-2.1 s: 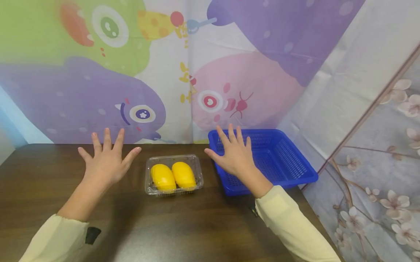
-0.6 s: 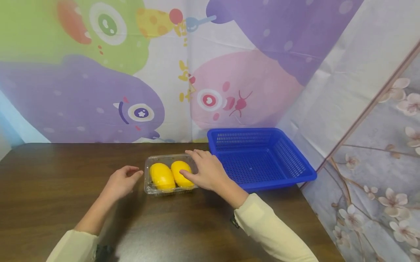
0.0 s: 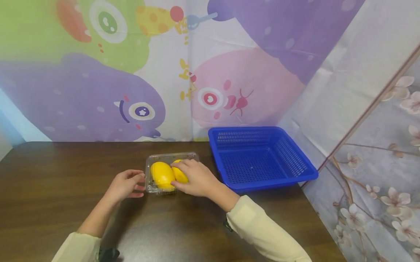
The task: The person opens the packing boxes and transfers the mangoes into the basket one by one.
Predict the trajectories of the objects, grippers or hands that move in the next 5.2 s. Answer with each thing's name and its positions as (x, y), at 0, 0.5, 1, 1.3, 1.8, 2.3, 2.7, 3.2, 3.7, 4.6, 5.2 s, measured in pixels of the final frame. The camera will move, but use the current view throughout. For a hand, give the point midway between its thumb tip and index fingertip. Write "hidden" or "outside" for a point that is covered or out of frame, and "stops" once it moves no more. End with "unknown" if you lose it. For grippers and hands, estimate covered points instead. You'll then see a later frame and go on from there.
right hand: (172, 172) (163, 179) (158, 182) (157, 182) (157, 182) (157, 182) (157, 181) (157, 181) (173, 180) (191, 177) (188, 179)

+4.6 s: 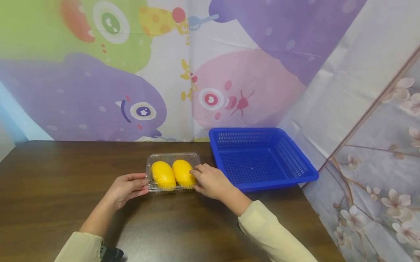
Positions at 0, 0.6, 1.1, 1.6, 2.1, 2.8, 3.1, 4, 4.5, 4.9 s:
left hand: (149, 176) (148, 176) (148, 177) (147, 177) (148, 177) (147, 177) (145, 175) (145, 158) (147, 147) (146, 145)
right hand: (191, 176) (189, 179) (189, 178) (189, 179) (189, 179) (187, 178) (190, 175) (191, 157) (194, 142) (196, 141)

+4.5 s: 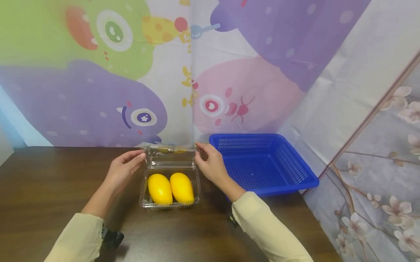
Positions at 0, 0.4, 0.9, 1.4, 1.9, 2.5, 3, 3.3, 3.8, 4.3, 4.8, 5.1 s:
right hand: (195, 147) (197, 146) (196, 144) (196, 146) (196, 149) (196, 151) (195, 153) (195, 154) (195, 155) stops

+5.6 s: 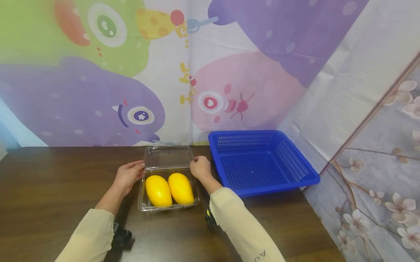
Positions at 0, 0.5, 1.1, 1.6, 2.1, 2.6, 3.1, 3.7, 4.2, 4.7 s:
left hand: (145, 161) (145, 162) (147, 166) (148, 171) stops
right hand: (192, 158) (192, 158) (194, 158) (193, 159) (193, 160) (190, 160) (187, 163) (180, 170) (176, 175) (176, 179)

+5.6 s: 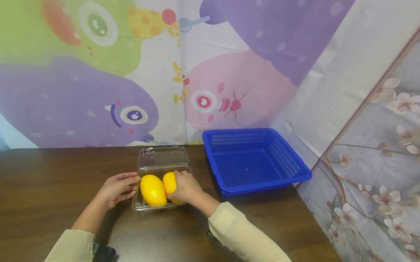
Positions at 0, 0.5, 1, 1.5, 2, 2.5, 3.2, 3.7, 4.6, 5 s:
yellow mango: (175, 187) (175, 187) (175, 187) (173, 184) (173, 180) (175, 177) (176, 173) (178, 170) (185, 164) (188, 163)
right hand: (172, 181) (172, 181) (172, 182) (172, 179) (172, 175) (173, 172) (175, 168) (177, 166) (184, 160) (187, 159)

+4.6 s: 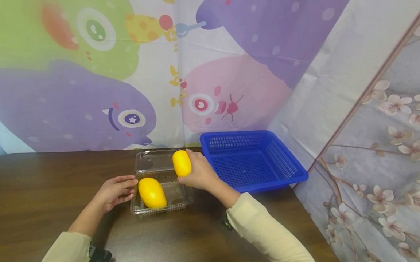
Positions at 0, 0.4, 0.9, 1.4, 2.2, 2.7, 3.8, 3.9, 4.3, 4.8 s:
yellow mango: (183, 166) (186, 166) (191, 162) (200, 157) (206, 156) (212, 154) (228, 153) (230, 154) (235, 154) (240, 154)
right hand: (182, 162) (185, 162) (190, 158) (198, 153) (204, 152) (209, 150) (225, 150) (226, 150) (231, 150) (236, 150)

